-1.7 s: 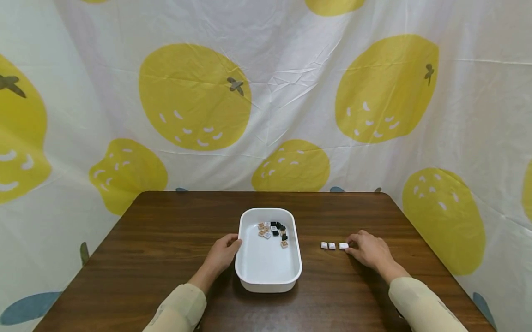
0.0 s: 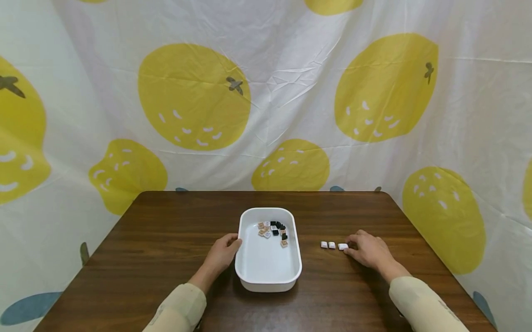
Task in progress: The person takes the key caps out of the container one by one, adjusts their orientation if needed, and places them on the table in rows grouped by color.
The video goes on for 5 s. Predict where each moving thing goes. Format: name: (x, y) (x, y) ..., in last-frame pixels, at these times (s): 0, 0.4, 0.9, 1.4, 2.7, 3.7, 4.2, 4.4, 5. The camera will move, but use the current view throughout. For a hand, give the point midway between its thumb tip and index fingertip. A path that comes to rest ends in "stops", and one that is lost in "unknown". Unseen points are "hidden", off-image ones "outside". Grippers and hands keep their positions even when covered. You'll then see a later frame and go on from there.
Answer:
right hand: (343, 242) (344, 243) (344, 243) (351, 234) (285, 215) (272, 227) (275, 226) (274, 226) (269, 228)

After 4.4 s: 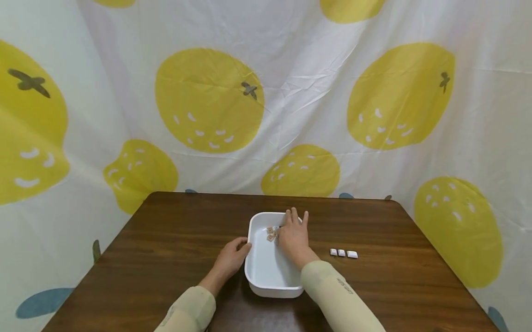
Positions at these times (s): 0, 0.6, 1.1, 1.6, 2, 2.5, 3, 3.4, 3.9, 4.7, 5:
square white key cap: (276, 239) (276, 239) (301, 209) (334, 210) (369, 242) (368, 243) (366, 248) (366, 250) (362, 253) stops
right hand: (283, 231) (278, 232) (299, 208) (332, 210) (367, 242) (366, 243) (366, 248) (365, 250) (360, 250) (370, 253) (368, 245)

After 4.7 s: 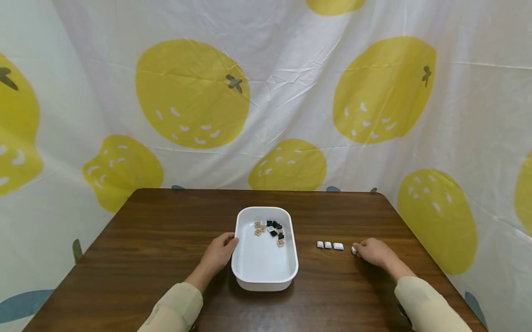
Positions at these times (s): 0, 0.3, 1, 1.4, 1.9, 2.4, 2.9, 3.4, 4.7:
right hand: (356, 245) (354, 237) (347, 241) (347, 240) (349, 241) (347, 242) (348, 241) (331, 224) (272, 224)

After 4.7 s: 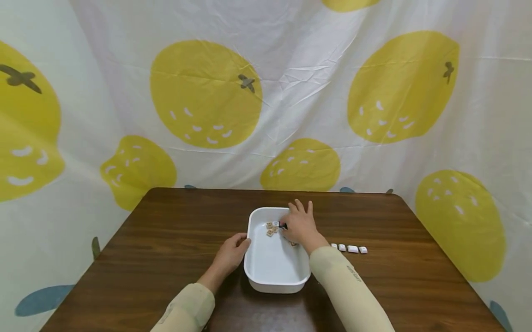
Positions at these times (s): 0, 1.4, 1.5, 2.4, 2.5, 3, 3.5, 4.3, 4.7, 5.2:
square white key cap: (282, 229) (277, 217) (286, 209) (367, 219) (369, 221) (374, 231) (374, 244) (374, 251) stops
right hand: (284, 225) (279, 214) (288, 207) (364, 216) (366, 218) (370, 226) (370, 240) stops

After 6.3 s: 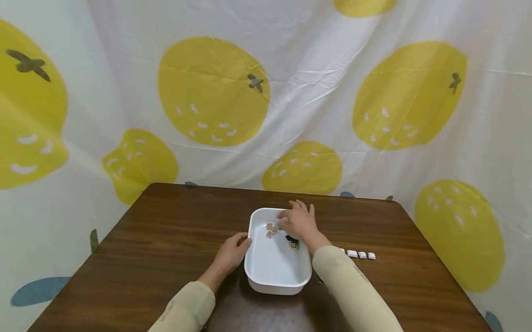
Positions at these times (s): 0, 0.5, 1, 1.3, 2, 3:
square white key cap: (275, 226) (275, 226) (275, 226) (275, 226) (275, 227) (341, 200)
right hand: (280, 217) (278, 219) (278, 224) (279, 225) (279, 225) (340, 200)

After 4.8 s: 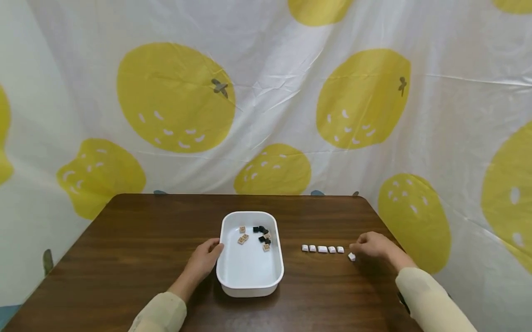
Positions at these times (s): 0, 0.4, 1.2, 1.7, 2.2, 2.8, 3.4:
right hand: (352, 246) (352, 249) (349, 243) (349, 245) (347, 246) (349, 232) (309, 207)

